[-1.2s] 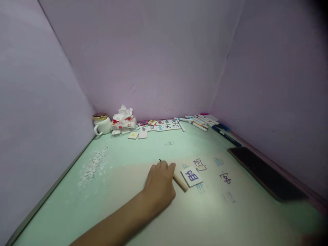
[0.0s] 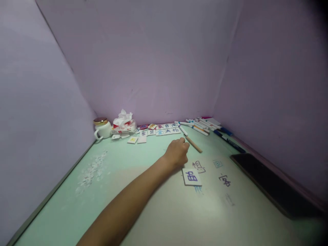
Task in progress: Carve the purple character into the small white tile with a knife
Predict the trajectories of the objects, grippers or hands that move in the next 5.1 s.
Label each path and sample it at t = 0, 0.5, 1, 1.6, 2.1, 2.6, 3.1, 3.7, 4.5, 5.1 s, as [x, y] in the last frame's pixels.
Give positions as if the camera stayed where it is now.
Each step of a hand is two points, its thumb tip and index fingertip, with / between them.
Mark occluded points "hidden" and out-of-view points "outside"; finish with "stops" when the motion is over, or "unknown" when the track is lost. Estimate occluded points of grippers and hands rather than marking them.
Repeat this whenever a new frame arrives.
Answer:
small white tile with purple character: [192, 177] [192, 178] [185, 188] [185, 187] [185, 188] [188, 210] [184, 211] [182, 230] [187, 245] [187, 242]
silver craft knife: hidden hidden hidden [214, 187] [201, 181] [207, 205] [214, 221] outside outside [237, 240]
left hand: [190, 153]/[189, 148] [196, 190]/[188, 173] [180, 188]/[181, 172] [191, 205]/[179, 166] [167, 164]/[167, 169] [171, 177]/[171, 183] [176, 191]/[176, 186] outside/[182, 219] outside/[186, 233] outside/[185, 233]

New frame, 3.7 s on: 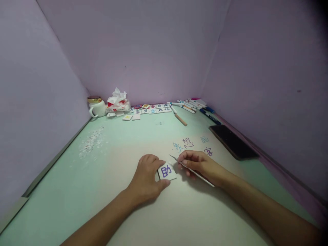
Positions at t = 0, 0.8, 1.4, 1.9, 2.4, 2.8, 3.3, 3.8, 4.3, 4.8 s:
small white tile with purple character: [166, 172] [169, 178] [170, 177] [169, 177] [169, 177] [169, 177] [173, 179] stops
silver craft knife: [194, 172] [195, 173] [199, 164] [196, 161] [193, 158] [196, 158] [191, 153] [190, 157] [188, 158] [188, 160]
left hand: [167, 180]/[167, 165] [169, 187]/[169, 172] [168, 186]/[168, 172] [169, 187]/[169, 171] [169, 186]/[169, 171] [169, 186]/[169, 171] [170, 191]/[172, 171] [169, 190]/[170, 171] [169, 190]/[169, 172] [169, 190]/[169, 174]
right hand: [181, 162]/[181, 163] [184, 165]/[181, 155] [182, 161]/[183, 172] [177, 163]/[182, 168] [178, 162]/[185, 170] [180, 160]/[184, 167] [177, 158]/[181, 166] [177, 161]/[180, 168] [174, 166]/[180, 179] [172, 168]/[177, 177]

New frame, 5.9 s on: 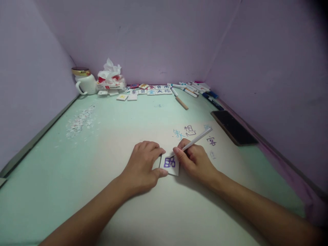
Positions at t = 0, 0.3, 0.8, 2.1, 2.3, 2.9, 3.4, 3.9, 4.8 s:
silver craft knife: [191, 143] [192, 144] [193, 143] [201, 151] [201, 152] [203, 155] [202, 154] stops
left hand: [164, 170]/[166, 155] [164, 170]/[166, 154] [168, 171]/[164, 156] [170, 170]/[176, 153] [173, 171]/[174, 155] [171, 171]/[169, 155] [172, 170]/[166, 155] stops
right hand: [175, 149]/[181, 160] [176, 148]/[182, 159] [176, 147]/[183, 160] [178, 152]/[186, 161] [180, 153]/[187, 164] [179, 155]/[185, 166] stops

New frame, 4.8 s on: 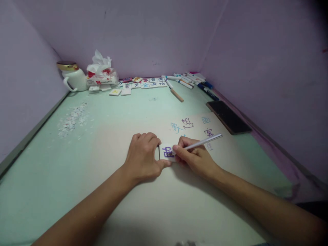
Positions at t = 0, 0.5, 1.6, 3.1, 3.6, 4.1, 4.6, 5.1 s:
right hand: [173, 147]/[181, 157] [174, 143]/[180, 151] [174, 144]/[179, 154] [174, 144]/[182, 155] [177, 140]/[183, 150] [173, 143]/[179, 153] stops

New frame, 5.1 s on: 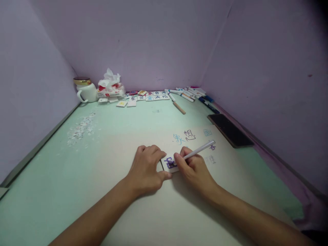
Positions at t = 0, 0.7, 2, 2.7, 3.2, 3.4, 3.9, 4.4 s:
silver craft knife: [193, 153] [194, 151] [202, 155] [200, 154] [200, 156] [200, 156] [199, 156] [196, 153]
left hand: [169, 172]/[167, 159] [170, 173]/[168, 160] [168, 175]/[171, 158] [170, 178]/[174, 162] stops
right hand: [175, 154]/[184, 166] [176, 151]/[184, 163] [182, 157]/[188, 166] [181, 159]/[185, 165] [180, 162]/[184, 169] [179, 162]/[184, 169] [179, 162]/[184, 168] [178, 158]/[186, 168]

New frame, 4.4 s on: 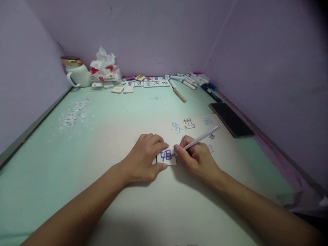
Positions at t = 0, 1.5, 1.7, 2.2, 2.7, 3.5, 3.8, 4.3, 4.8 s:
silver craft knife: [195, 141] [194, 142] [194, 142] [195, 142] [195, 139] [194, 142] [195, 143] [198, 146] [198, 148]
left hand: [168, 165]/[170, 152] [167, 164]/[169, 150] [164, 164]/[167, 151] [165, 165]/[165, 150] [170, 172]/[169, 149] [168, 167]/[164, 150] [168, 167]/[163, 152] [169, 166]/[163, 154] [169, 166]/[161, 157]

